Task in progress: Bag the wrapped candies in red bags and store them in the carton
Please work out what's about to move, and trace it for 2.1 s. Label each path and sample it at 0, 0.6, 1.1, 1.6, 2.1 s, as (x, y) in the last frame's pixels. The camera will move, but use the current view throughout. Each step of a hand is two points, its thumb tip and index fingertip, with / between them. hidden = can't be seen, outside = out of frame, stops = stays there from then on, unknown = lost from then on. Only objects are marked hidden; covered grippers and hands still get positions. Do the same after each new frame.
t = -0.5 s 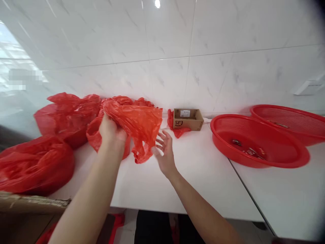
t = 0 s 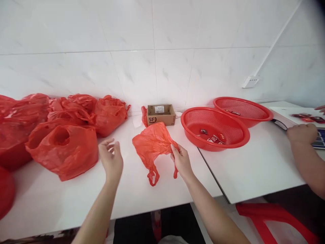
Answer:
empty red plastic bag: (153, 144) (161, 149) (160, 154) (157, 164) (163, 169)
left hand: (121, 144)/(116, 143) (135, 158)/(136, 156) (138, 165)/(137, 160) (135, 159)/(137, 159) (140, 163)/(146, 150)
right hand: (172, 144)/(173, 152) (184, 152)/(186, 154) (173, 153)/(170, 152) (173, 158)/(169, 156) (170, 168)/(160, 168)

